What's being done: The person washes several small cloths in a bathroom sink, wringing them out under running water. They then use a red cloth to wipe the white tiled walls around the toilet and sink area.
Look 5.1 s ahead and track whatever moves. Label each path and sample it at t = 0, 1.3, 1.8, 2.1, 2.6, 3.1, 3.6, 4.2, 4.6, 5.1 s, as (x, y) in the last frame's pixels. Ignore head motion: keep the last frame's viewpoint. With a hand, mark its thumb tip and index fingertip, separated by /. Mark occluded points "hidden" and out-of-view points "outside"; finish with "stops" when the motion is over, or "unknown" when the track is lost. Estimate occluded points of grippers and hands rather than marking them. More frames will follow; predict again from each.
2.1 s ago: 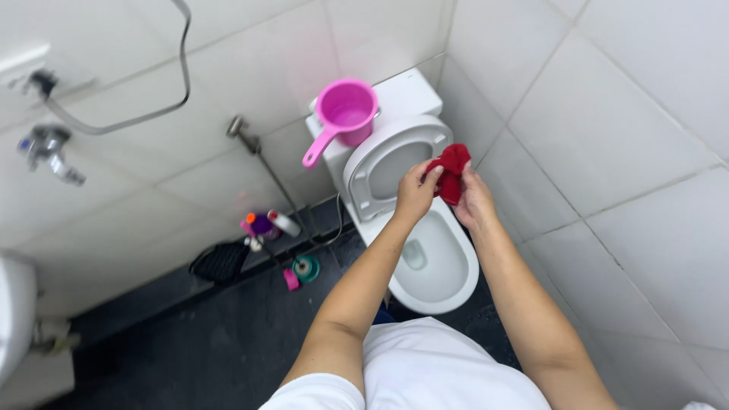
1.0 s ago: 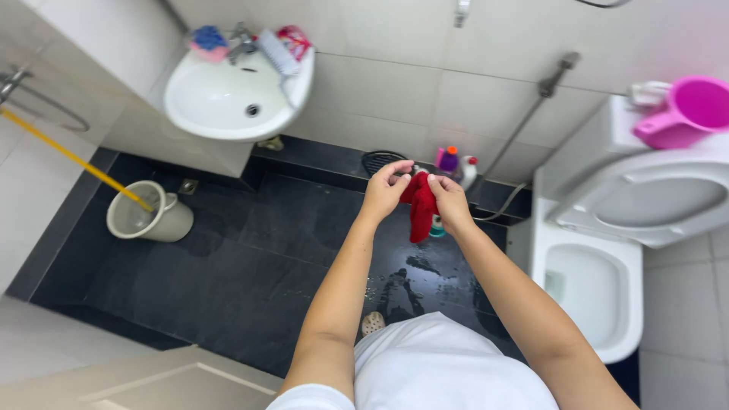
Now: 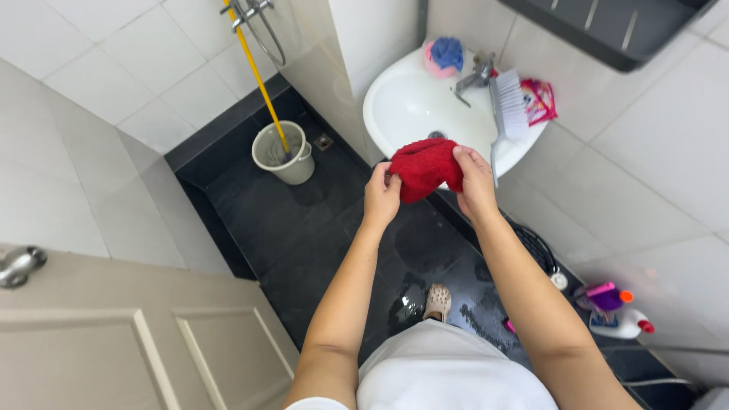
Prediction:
red cloth: (425, 166) (426, 130) (426, 130) (426, 130) (436, 108) (436, 96) (409, 106) (412, 84) (413, 83) (412, 94)
chrome faucet handle: (484, 67) (486, 90) (480, 89) stops
left hand: (399, 172)/(398, 165) (430, 93)/(437, 94) (449, 95)/(452, 102) (460, 97)/(461, 109) (438, 83)/(442, 84) (446, 86)/(439, 75) (429, 79)/(421, 87) (417, 97)/(417, 99) (417, 88)/(418, 93) (407, 74)/(416, 72)
right hand: (459, 148)/(452, 147) (462, 57)/(464, 54) (473, 60)/(473, 59) (451, 122)/(462, 115) (451, 98)/(452, 96) (452, 103)/(440, 102) (434, 93)/(426, 101) (424, 96)/(436, 98) (419, 95)/(429, 97) (433, 107)/(432, 110)

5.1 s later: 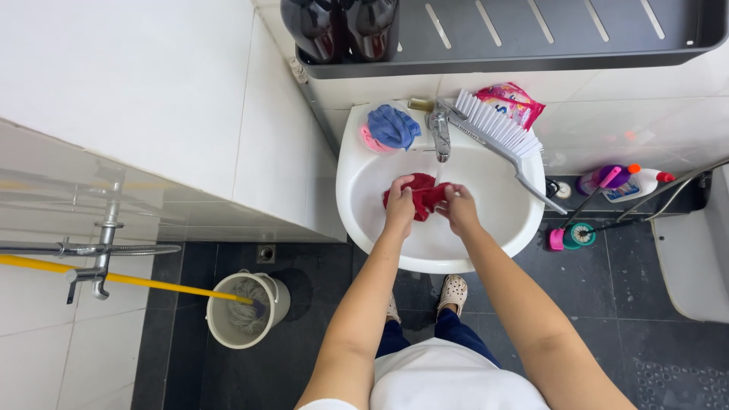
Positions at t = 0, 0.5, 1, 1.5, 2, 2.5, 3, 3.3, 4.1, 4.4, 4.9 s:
red cloth: (423, 196) (437, 209) (434, 193) (454, 189) (452, 191) (454, 182) (453, 196) (468, 194) (452, 198) (432, 194) (442, 195)
left hand: (408, 188)/(413, 177) (413, 187)/(409, 183) (435, 174)/(433, 173) (456, 194)/(454, 174) (498, 170)/(483, 167) (476, 167)/(466, 173) (454, 175)/(439, 173) (447, 194)/(445, 182) (461, 187)/(445, 183) (407, 190)/(398, 182) (453, 221)/(446, 177)
right hand: (447, 186)/(445, 187) (469, 173)/(468, 173) (426, 189)/(431, 183) (467, 182)/(459, 179) (482, 161)/(470, 165) (462, 158)/(454, 166) (478, 205)/(474, 194) (498, 170)/(487, 164) (453, 179)/(450, 184) (458, 170)/(462, 159) (469, 192)/(458, 189)

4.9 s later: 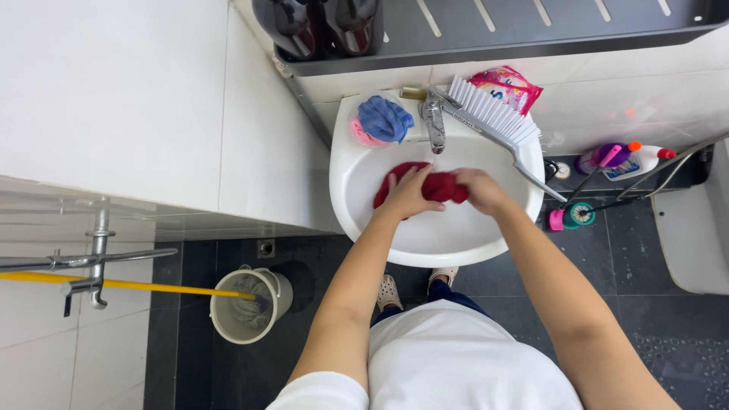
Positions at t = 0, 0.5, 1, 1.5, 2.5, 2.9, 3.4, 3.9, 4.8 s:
red cloth: (431, 183) (440, 183) (427, 177) (423, 184) (415, 183) (437, 179) (449, 171) (438, 172) (429, 162)
left hand: (442, 210)/(432, 165) (473, 191)/(460, 177) (429, 169)/(416, 164) (392, 191)/(390, 179) (397, 162)/(386, 155) (435, 153)/(436, 149) (454, 131)/(461, 138) (453, 161)/(446, 154) (437, 157)/(428, 156)
right hand: (458, 179)/(446, 176) (459, 156)/(452, 163) (439, 160)/(434, 166) (439, 149)/(450, 136) (431, 175)/(432, 167) (439, 147)/(436, 143) (460, 141)/(454, 144) (461, 151)/(454, 145) (442, 150)/(434, 157)

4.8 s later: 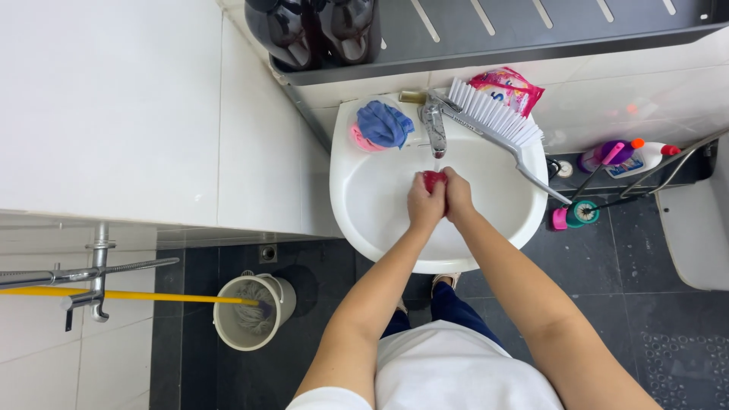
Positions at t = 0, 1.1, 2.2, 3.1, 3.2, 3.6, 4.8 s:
red cloth: (433, 181) (456, 189) (428, 194) (425, 200) (418, 197) (397, 213) (494, 222)
left hand: (440, 179)/(432, 177) (447, 195)/(442, 182) (413, 200)/(397, 197) (417, 201)/(417, 183) (415, 221)/(424, 200) (378, 201)/(384, 201) (511, 251)/(508, 232)
right hand: (445, 170)/(437, 176) (469, 178)/(458, 183) (437, 166)/(444, 158) (431, 196)/(450, 184) (422, 214)/(433, 204) (399, 190)/(399, 189) (529, 243)/(523, 226)

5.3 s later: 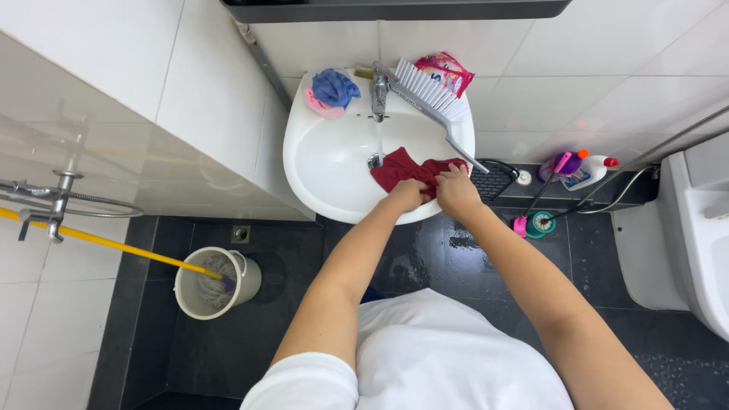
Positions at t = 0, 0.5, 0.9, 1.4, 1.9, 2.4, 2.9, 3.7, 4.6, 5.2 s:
red cloth: (410, 172) (400, 150) (392, 149) (367, 179) (364, 174) (376, 183) stops
blue striped cloth: (334, 88) (334, 88) (334, 88) (334, 88) (334, 88) (334, 88) (321, 95) (387, 111) (406, 169) (408, 151)
left hand: (429, 196)/(427, 188) (393, 145)/(390, 139) (385, 149)/(389, 149) (351, 156)/(357, 159) (339, 151)/(339, 140) (357, 151)/(361, 155) (362, 151)/(366, 149) (361, 119)/(361, 91) (395, 128)/(399, 110) (394, 136)/(404, 115)
right hand: (440, 186)/(438, 175) (408, 126)/(408, 130) (403, 140)/(405, 138) (357, 157)/(356, 153) (367, 154)/(375, 155) (359, 146)/(365, 156) (325, 104)/(333, 109) (397, 78)/(401, 74) (440, 174)/(430, 170) (431, 154)/(431, 143)

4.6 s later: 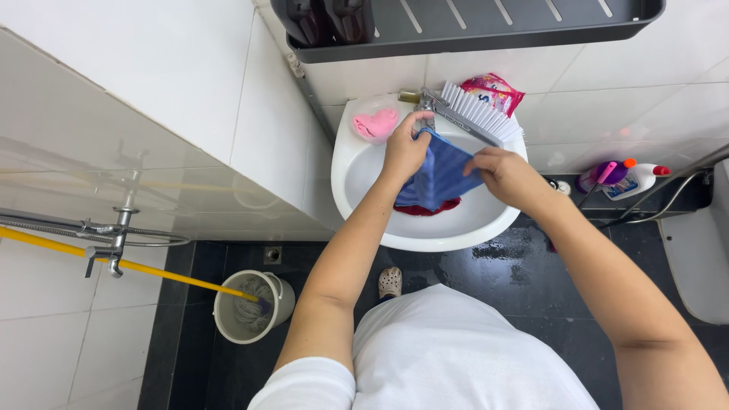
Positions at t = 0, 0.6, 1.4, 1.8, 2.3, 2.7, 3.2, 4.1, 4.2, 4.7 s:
blue striped cloth: (437, 173) (436, 155) (407, 163) (367, 170) (343, 181) (325, 150) (338, 145) (326, 155) stops
pink cloth: (375, 124) (375, 124) (375, 124) (375, 124) (375, 124) (375, 124) (366, 108) (404, 146) (420, 160) (426, 168)
left hand: (428, 134)/(430, 117) (427, 141)/(435, 121) (404, 144)/(395, 114) (349, 143)/(350, 135) (325, 177)/(327, 171) (295, 151)/(297, 136) (350, 173)/(348, 149) (375, 136)/(388, 132) (390, 149)/(397, 150) (421, 154)/(423, 143)
right hand: (476, 173)/(466, 171) (464, 156)/(463, 145) (426, 147)/(420, 146) (397, 150)/(387, 162) (372, 167)/(366, 160) (353, 149)/(355, 144) (379, 111)/(376, 103) (428, 149)/(424, 141) (442, 161)/(440, 157) (432, 175)/(432, 182)

